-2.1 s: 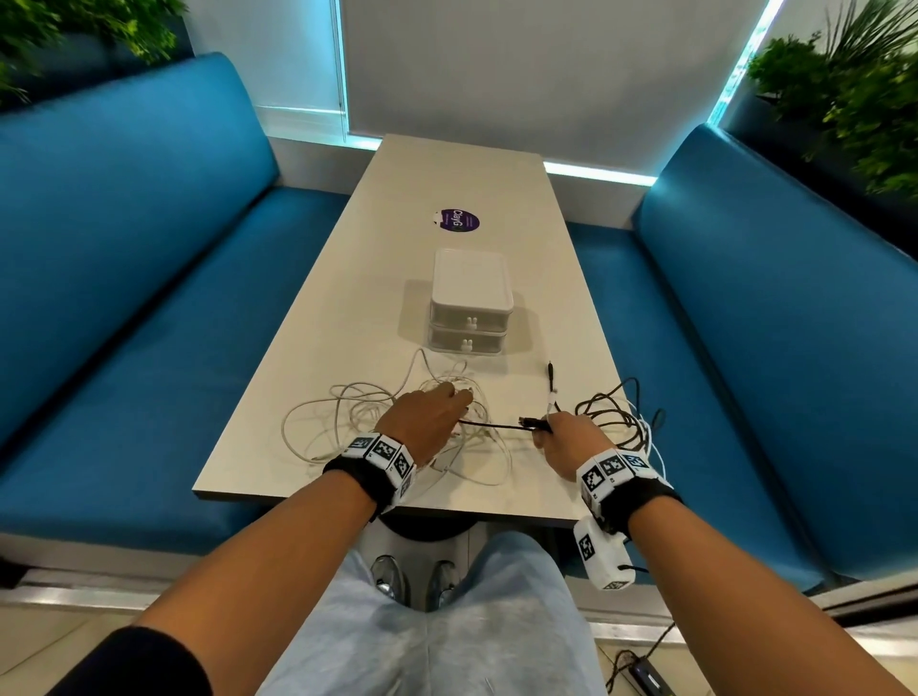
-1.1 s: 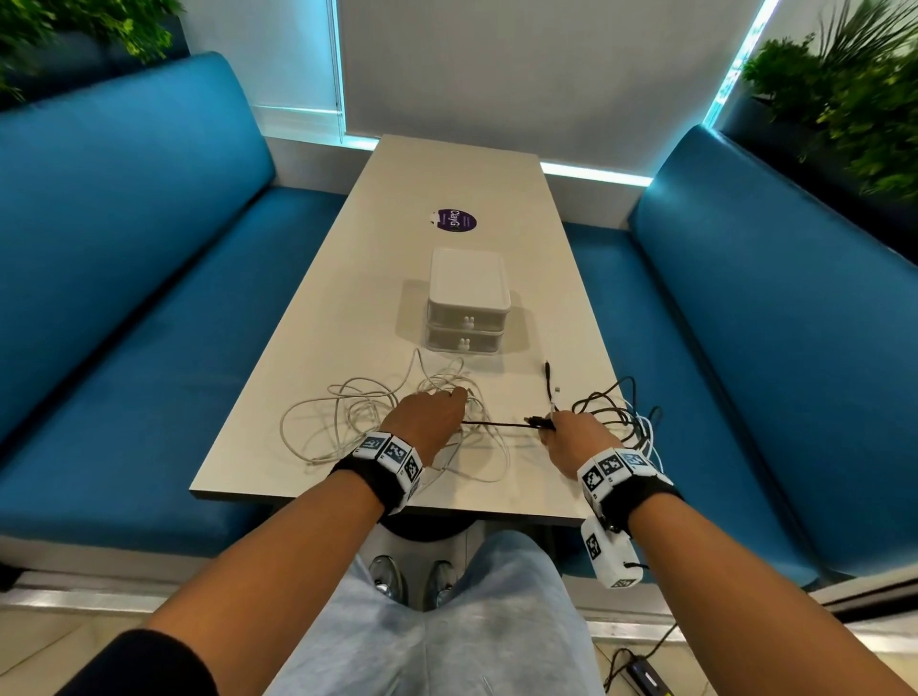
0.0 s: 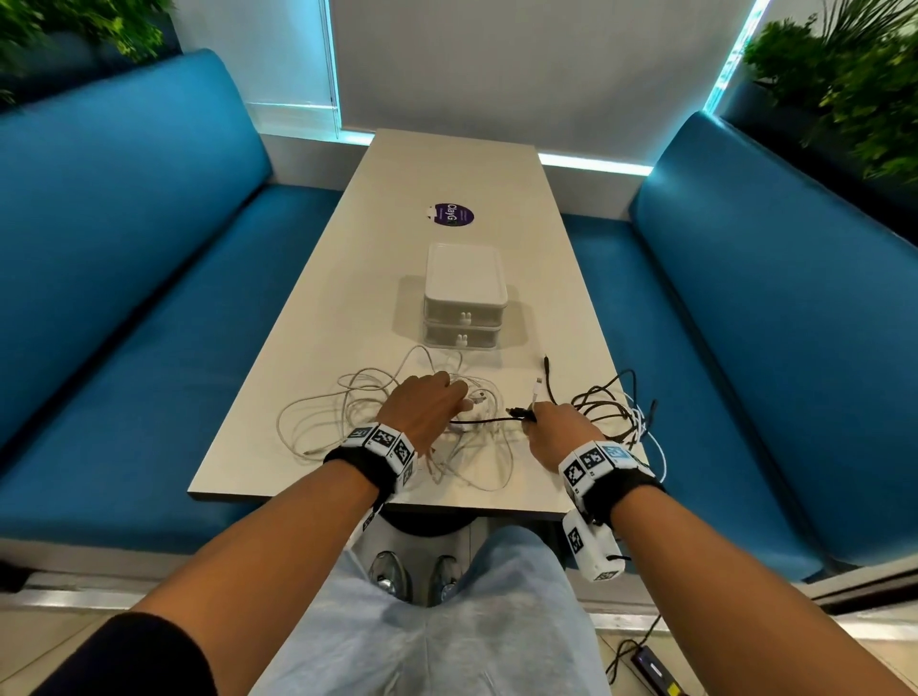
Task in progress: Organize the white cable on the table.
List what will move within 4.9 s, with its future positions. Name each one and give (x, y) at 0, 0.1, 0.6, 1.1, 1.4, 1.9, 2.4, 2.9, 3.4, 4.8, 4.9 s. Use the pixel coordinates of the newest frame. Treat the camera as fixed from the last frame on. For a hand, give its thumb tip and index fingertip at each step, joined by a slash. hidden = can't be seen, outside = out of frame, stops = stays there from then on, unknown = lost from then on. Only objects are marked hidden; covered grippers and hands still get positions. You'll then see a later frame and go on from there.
bundle of black and white cables: (591, 412) (591, 412) (590, 410) (592, 410) (592, 409) (601, 410) (608, 409) (627, 413) (616, 411) (606, 417) (621, 416)
left hand: (460, 402)/(449, 400) (457, 400)/(450, 399) (453, 391)/(448, 392) (448, 388)/(450, 385) (470, 389)/(453, 394) (464, 423)/(519, 391) (506, 462)/(455, 459) (440, 427)/(467, 410) (515, 406)/(508, 385) (466, 422)/(481, 406) (457, 420)/(476, 398)
right hand: (532, 420)/(537, 426) (531, 420)/(537, 427) (528, 415)/(534, 425) (526, 410)/(534, 418) (525, 408)/(532, 416) (537, 403)/(541, 408) (560, 407)/(563, 411) (615, 422)/(609, 423) (562, 409)/(564, 405) (543, 423)/(545, 422) (589, 427)/(586, 426)

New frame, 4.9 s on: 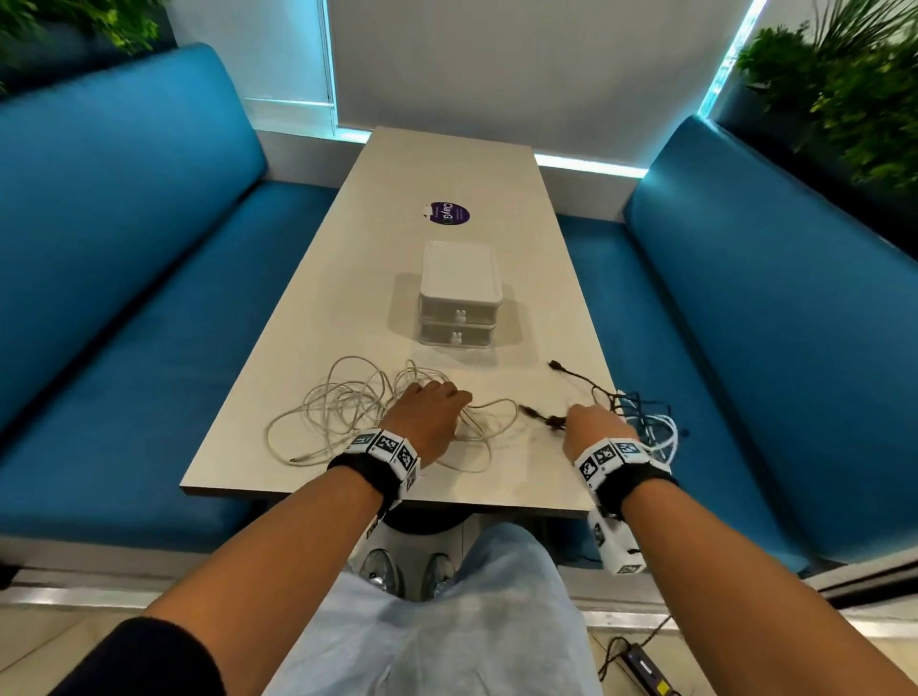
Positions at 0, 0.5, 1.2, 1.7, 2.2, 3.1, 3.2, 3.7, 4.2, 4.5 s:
bundle of black and white cables: (612, 415) (593, 408) (569, 420) (578, 414) (580, 413) (582, 418) (585, 418) (540, 405) (529, 418) (556, 412)
left hand: (449, 417)/(469, 395) (449, 419)/(461, 406) (479, 404)/(470, 408) (469, 430)/(483, 414) (480, 430)/(475, 432) (470, 424)/(471, 427) (470, 420)/(471, 429) (499, 396)/(486, 401) (480, 413)/(468, 417) (473, 410)/(471, 416)
right hand: (580, 424)/(577, 424) (546, 400)/(545, 405) (502, 419)/(494, 414) (515, 397)/(512, 414) (562, 410)/(565, 409) (578, 417)/(578, 414) (577, 413)/(582, 417) (515, 396)/(517, 405) (504, 417)/(509, 419) (548, 411)/(552, 409)

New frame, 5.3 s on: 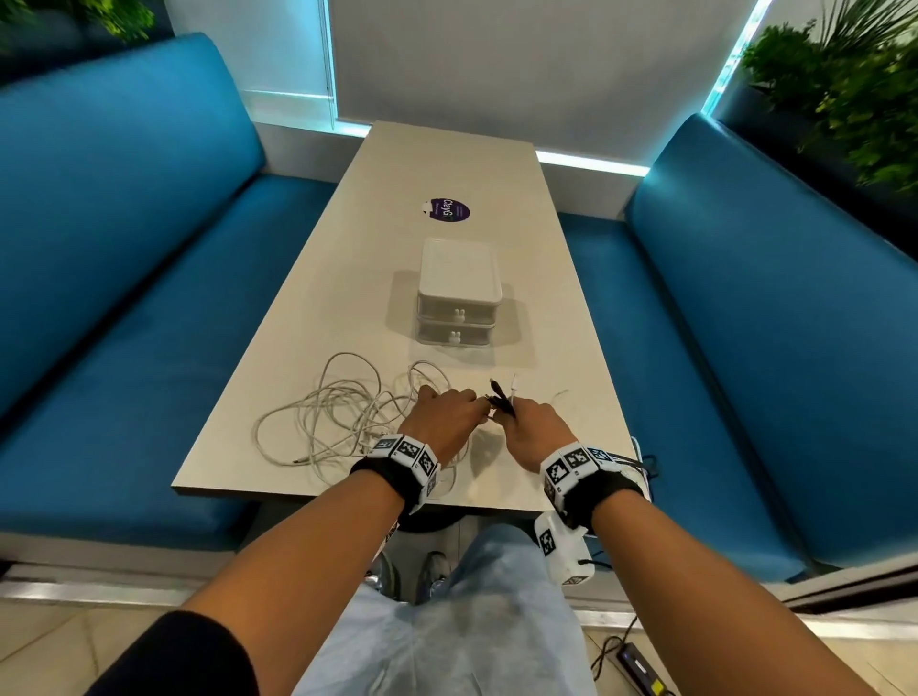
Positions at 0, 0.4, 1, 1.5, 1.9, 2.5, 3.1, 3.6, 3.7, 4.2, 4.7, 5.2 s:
bundle of black and white cables: (524, 415) (537, 421) (531, 410) (576, 420) (553, 389) (560, 411) (542, 421) (608, 413) (580, 412) (516, 414) (504, 425) (492, 429)
left hand: (476, 412)/(477, 412) (470, 409)/(465, 409) (483, 408)/(474, 418) (466, 403)/(461, 414) (476, 399)/(466, 410) (483, 400)/(475, 405) (496, 406)/(482, 393) (419, 375)/(446, 361) (417, 376)/(443, 363) (406, 397)/(419, 391) (405, 431)/(431, 431) (428, 445)/(413, 442)
right hand: (500, 411)/(506, 419) (521, 419)/(525, 423) (508, 401)/(512, 406) (566, 418)/(569, 423) (538, 382)/(543, 364) (546, 405)/(552, 409) (526, 417)/(536, 419) (600, 415)/(603, 418) (566, 410)/(572, 420) (497, 410)/(488, 418) (475, 420)/(484, 425) (454, 434)/(463, 434)

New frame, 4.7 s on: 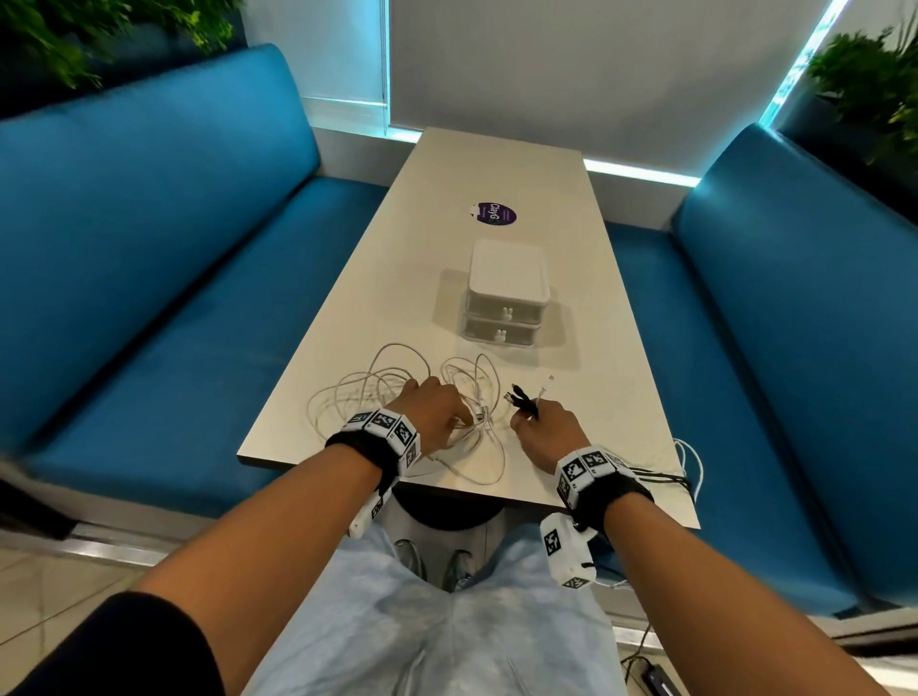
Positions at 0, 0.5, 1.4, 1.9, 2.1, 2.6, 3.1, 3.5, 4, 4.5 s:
tangled white cables: (410, 406) (407, 405) (415, 402) (415, 403) (413, 404) (417, 405) (429, 405) (434, 406) (428, 410) (423, 406)
bundle of black and white cables: (546, 422) (534, 426) (539, 422) (537, 417) (539, 417) (551, 408) (584, 403) (578, 393) (548, 413) (597, 402)
left hand: (450, 421)/(474, 423) (472, 435)/(457, 433) (482, 415)/(473, 419) (478, 430)/(466, 428) (479, 434)/(466, 429) (491, 422)/(501, 406) (495, 413)/(486, 411) (491, 421)/(486, 424) (493, 419)/(488, 416) (489, 426)/(488, 414)
right hand: (519, 415)/(526, 422) (497, 427)/(505, 429) (512, 415)/(514, 422) (507, 408)/(503, 414) (512, 406)/(516, 421) (513, 394)/(517, 414) (562, 389)/(560, 400) (557, 381)/(539, 382) (525, 406)/(522, 413) (580, 396)/(579, 401)

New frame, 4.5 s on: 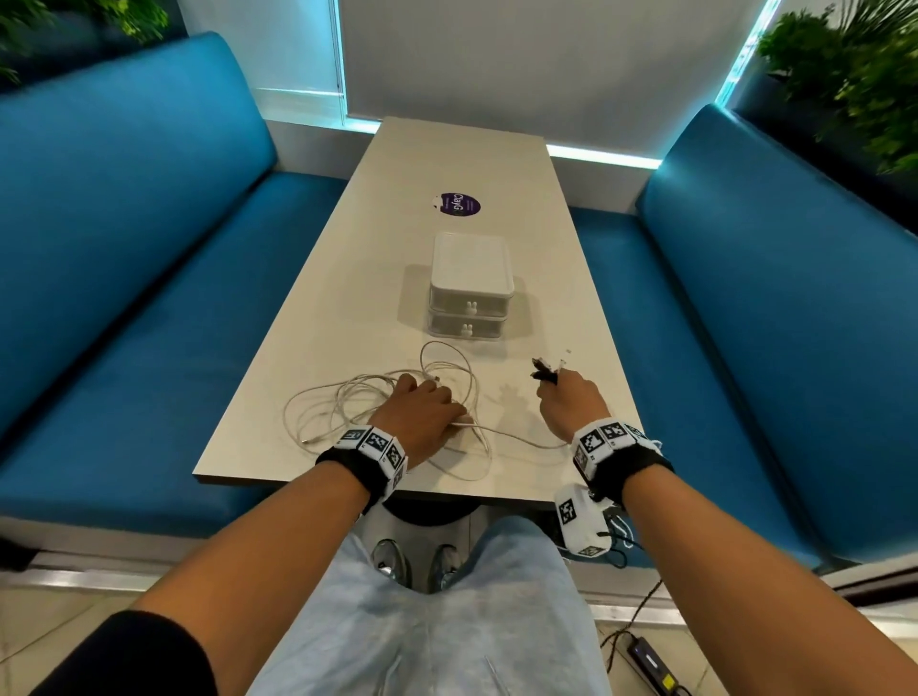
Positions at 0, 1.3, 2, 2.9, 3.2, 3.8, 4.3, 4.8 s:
tangled white cables: (390, 409) (410, 406) (416, 406) (416, 411) (429, 413) (424, 403) (432, 404) (445, 407)
bundle of black and white cables: (565, 393) (531, 408) (565, 412) (573, 413) (537, 418) (573, 414) (535, 413) (563, 409)
left hand: (458, 425)/(457, 412) (490, 413)/(471, 417) (470, 410)/(461, 415) (438, 410)/(450, 415) (461, 404)/(461, 413) (455, 404)/(448, 409) (459, 405)/(478, 399) (453, 407)/(443, 408)
right hand: (548, 388)/(547, 392) (506, 401)/(508, 402) (548, 405)/(550, 408) (560, 404)/(557, 408) (503, 412)/(503, 411) (556, 405)/(557, 407) (506, 409)/(511, 407) (538, 399)/(547, 396)

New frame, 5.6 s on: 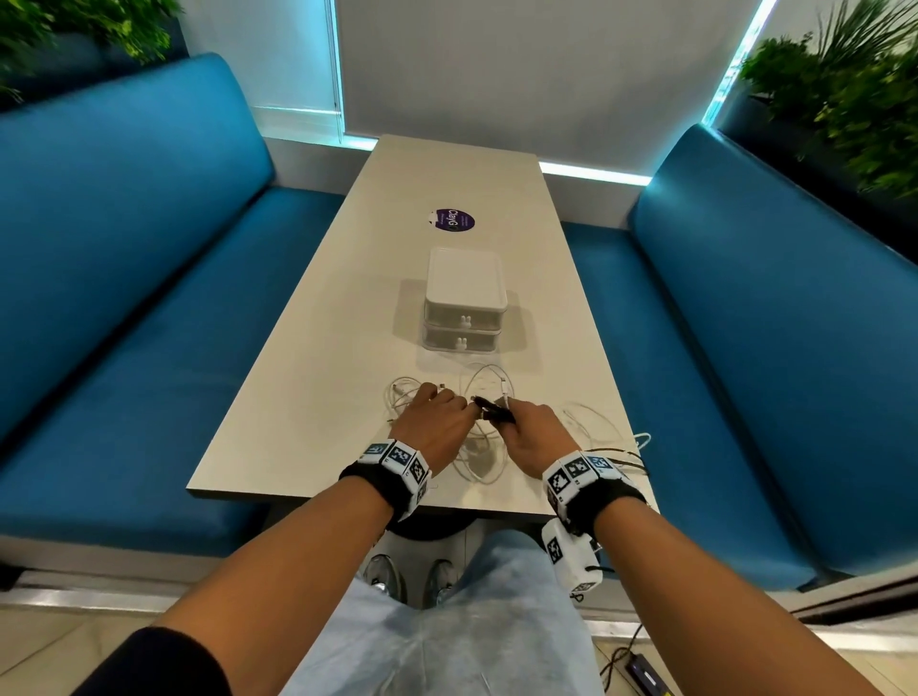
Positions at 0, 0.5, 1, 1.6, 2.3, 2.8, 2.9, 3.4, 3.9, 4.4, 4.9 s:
tangled white cables: (449, 415) (429, 421) (432, 420) (433, 423) (428, 425) (417, 421) (417, 423) (418, 425) (425, 417) (411, 419) (424, 410)
bundle of black and white cables: (526, 426) (585, 416) (545, 423) (640, 421) (546, 415) (501, 417) (500, 417) (501, 415) (511, 402) (529, 390) (584, 403)
left hand: (455, 419)/(464, 414) (435, 419)/(437, 415) (451, 425)/(446, 421) (437, 410)/(423, 403) (389, 382)/(386, 357) (372, 393)/(368, 377) (367, 390)/(369, 366) (368, 379)/(364, 385) (405, 347)/(399, 350) (490, 377)/(477, 373) (479, 419)/(472, 428)
right hand: (497, 419)/(496, 420) (572, 409)/(577, 414) (514, 415)/(516, 404) (639, 423)/(637, 422) (522, 404)/(508, 412) (469, 408)/(467, 422) (467, 410)/(466, 422) (475, 406)/(464, 420) (488, 391)/(476, 398) (503, 367)/(490, 388) (570, 393)/(567, 403)

